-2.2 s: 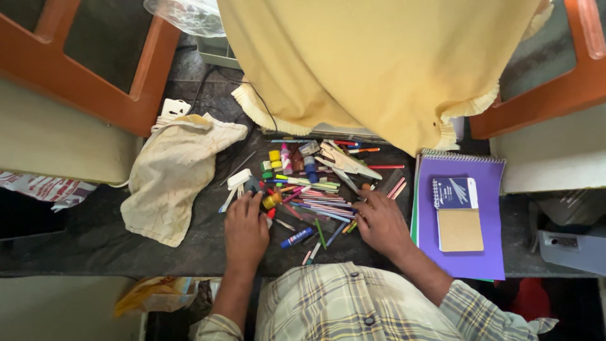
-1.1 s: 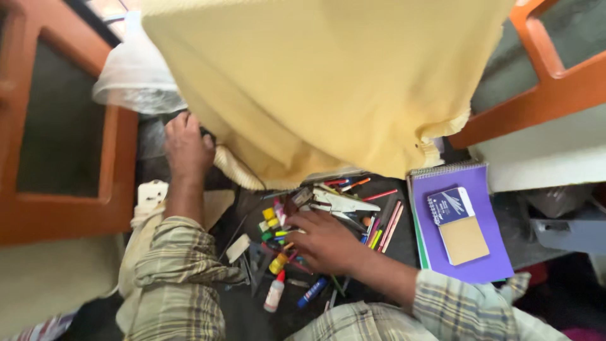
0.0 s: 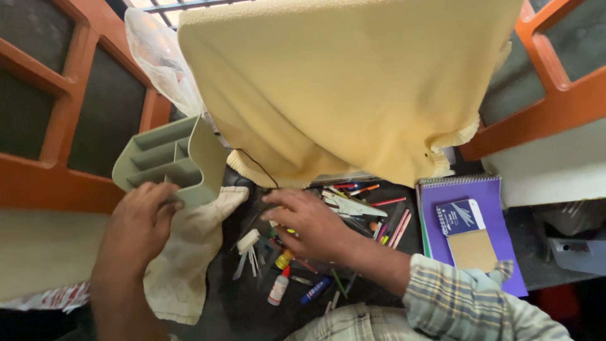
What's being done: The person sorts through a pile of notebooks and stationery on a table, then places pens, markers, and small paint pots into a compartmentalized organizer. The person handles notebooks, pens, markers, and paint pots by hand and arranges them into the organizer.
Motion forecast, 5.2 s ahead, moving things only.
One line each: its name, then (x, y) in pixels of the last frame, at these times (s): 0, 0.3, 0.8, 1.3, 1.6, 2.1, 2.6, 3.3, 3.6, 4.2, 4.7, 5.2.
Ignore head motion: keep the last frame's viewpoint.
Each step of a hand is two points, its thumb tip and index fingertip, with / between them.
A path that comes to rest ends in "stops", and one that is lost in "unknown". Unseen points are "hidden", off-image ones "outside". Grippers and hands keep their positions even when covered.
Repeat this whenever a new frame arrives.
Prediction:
grey-green compartment organizer: (172, 161) (224, 226) (373, 269) (473, 250) (472, 244) (454, 253) (455, 245) (446, 243) (435, 247) (417, 238) (421, 234) (421, 234)
small blue and white notepad: (459, 216) (459, 216) (459, 216) (459, 216) (459, 216) (459, 216) hidden hidden hidden (481, 229) (472, 234) (472, 234)
bunch of colored pens and pencils: (328, 254) (328, 254) (328, 254) (328, 254) (328, 254) (339, 256) (326, 256) (316, 256) (321, 254) stops
left hand: (176, 208)/(175, 192) (230, 282)/(236, 264) (362, 322)/(377, 306) (442, 286)/(469, 276) (447, 296)/(474, 284) (374, 317)/(383, 296) (376, 277)/(390, 256) (361, 276)/(377, 263) (346, 300)/(354, 289) (307, 297)/(304, 290) (328, 290)/(320, 290) (303, 290)/(300, 286)
right hand: (278, 229)/(267, 218) (335, 268)/(329, 251) (408, 314)/(417, 236) (497, 275)/(520, 234) (502, 261)/(514, 222) (489, 253)/(499, 227) (492, 241)/(494, 227) (481, 241)/(488, 223) (459, 243)/(439, 221) (437, 244)/(425, 227) (370, 300)/(364, 289) (351, 270)/(348, 264)

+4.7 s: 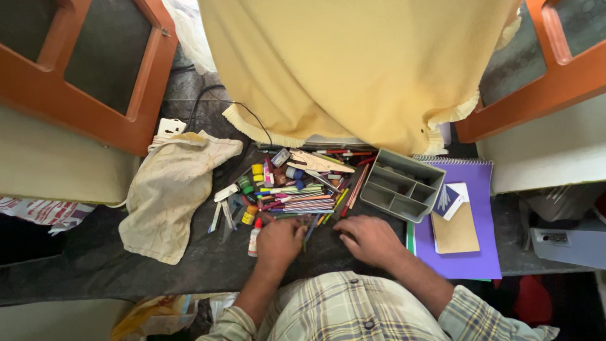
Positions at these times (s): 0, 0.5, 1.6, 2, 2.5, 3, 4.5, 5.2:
pen with light blue cap: (311, 228) (311, 228) (341, 202) (396, 170) (389, 159) (380, 163) (374, 160) (373, 159)
left hand: (305, 229)/(297, 230) (281, 225)/(279, 220) (341, 208)/(343, 205) (384, 185)/(382, 179) (327, 211)/(328, 203) (328, 209)/(328, 203) (300, 212)/(302, 198) (300, 211)/(304, 199)
right hand: (343, 239)/(339, 229) (330, 213)/(328, 208) (350, 230)/(349, 221) (391, 172)/(391, 165) (388, 155)/(390, 147) (379, 160)/(380, 150) (335, 192)/(335, 183) (374, 157)/(381, 151)

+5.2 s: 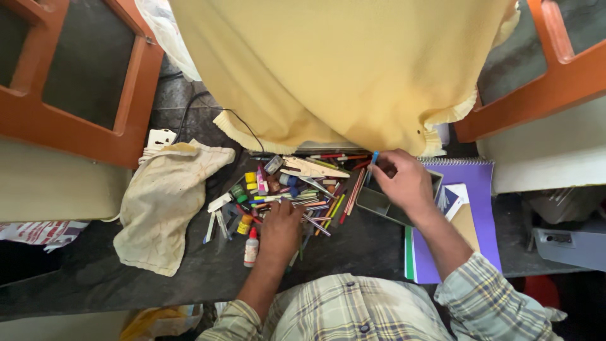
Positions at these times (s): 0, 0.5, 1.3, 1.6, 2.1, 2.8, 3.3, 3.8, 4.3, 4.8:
pen with light blue cap: (371, 168) (371, 170) (337, 217) stops
brown paint pot: (274, 185) (274, 185) (274, 185) (285, 188) (307, 196) (343, 208) (377, 182) (387, 173) hidden hidden
left hand: (297, 222)/(301, 209) (291, 219)/(298, 209) (278, 208)/(275, 193) (274, 185)/(268, 173) (285, 190)/(271, 180) (349, 226)/(343, 200) (348, 206)/(351, 186) (332, 210)/(336, 190) (333, 211)/(337, 195) (307, 213)/(308, 203)
right hand: (371, 167)/(379, 160) (375, 169)/(377, 161) (318, 212)/(315, 203) (320, 213)/(316, 204) (320, 213)/(315, 204) (349, 214)/(342, 200) (382, 192)/(385, 178) (376, 173)/(384, 165) (371, 178)/(379, 172) (372, 191)/(372, 180)

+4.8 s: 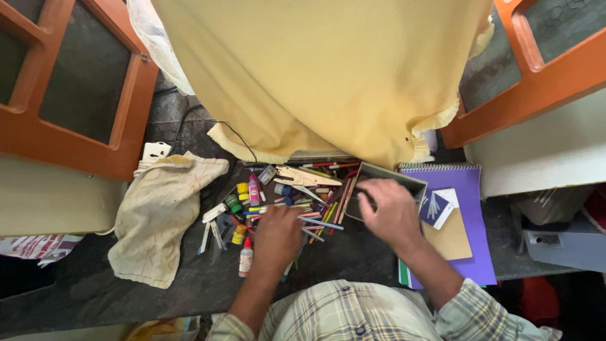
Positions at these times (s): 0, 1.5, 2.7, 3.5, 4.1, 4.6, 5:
blue paint pot: (288, 201) (338, 207) (376, 187) stops
left hand: (299, 222)/(300, 212) (330, 217)/(326, 203) (346, 212)/(349, 195) (351, 215)/(358, 197) (351, 226)/(355, 207) (293, 240)/(293, 223) (251, 239)/(245, 229)
right hand: (361, 198)/(361, 187) (339, 215)/(338, 200) (376, 189)/(382, 178) (375, 194)/(377, 178) (374, 206)/(374, 189) (330, 225)/(326, 213) (295, 220)/(286, 208)

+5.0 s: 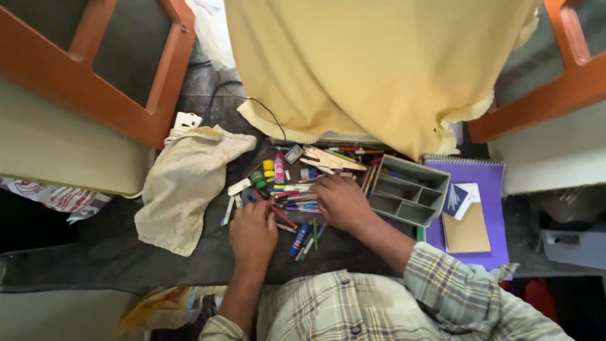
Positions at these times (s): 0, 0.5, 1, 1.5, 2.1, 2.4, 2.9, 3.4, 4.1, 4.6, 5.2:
blue paint pot: (309, 173) (308, 181) (307, 190) (355, 207) (427, 182) (417, 186) (409, 188) stops
green paint pot: (259, 180) (259, 180) (259, 180) (259, 180) (259, 180) (259, 180) (259, 180) (259, 180) (259, 180) (270, 183) (284, 187)
left hand: (273, 215)/(268, 204) (298, 199)/(294, 187) (310, 197)/(306, 182) (350, 207)/(357, 201) (392, 210)/(391, 190) (400, 208)/(395, 186) (399, 212)/(395, 189) (391, 216)/(390, 194) (298, 210)/(299, 202) (260, 187)/(257, 165) (285, 186)/(279, 179)
right hand: (320, 201)/(312, 188) (308, 179)/(297, 163) (316, 196)/(311, 182) (372, 217)/(369, 200) (438, 189)/(446, 176) (422, 186)/(432, 175) (418, 193)/(419, 182) (419, 197)/(422, 181) (341, 199)/(340, 189) (314, 204)/(312, 196) (316, 207)/(314, 185)

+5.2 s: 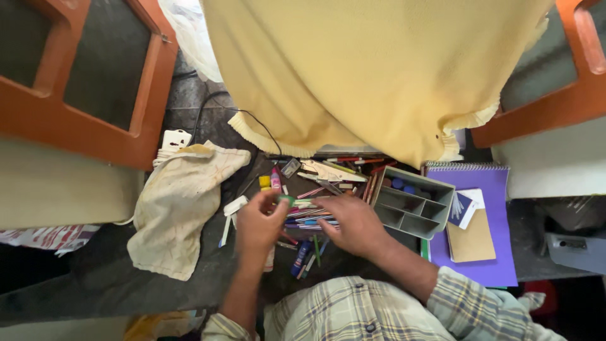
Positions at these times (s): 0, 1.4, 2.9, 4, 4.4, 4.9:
green paint pot: (285, 201) (397, 210) (441, 195) (428, 192) (432, 190) hidden
left hand: (285, 203)/(279, 195) (393, 218)/(398, 199) (395, 213)/(399, 190) (385, 219)/(391, 199) (388, 223)/(397, 197) (350, 241)/(354, 224)
right hand: (320, 224)/(316, 202) (401, 217)/(409, 209) (440, 201)/(450, 190) (437, 206)/(435, 190) (440, 203)/(440, 186) (409, 215)/(408, 203)

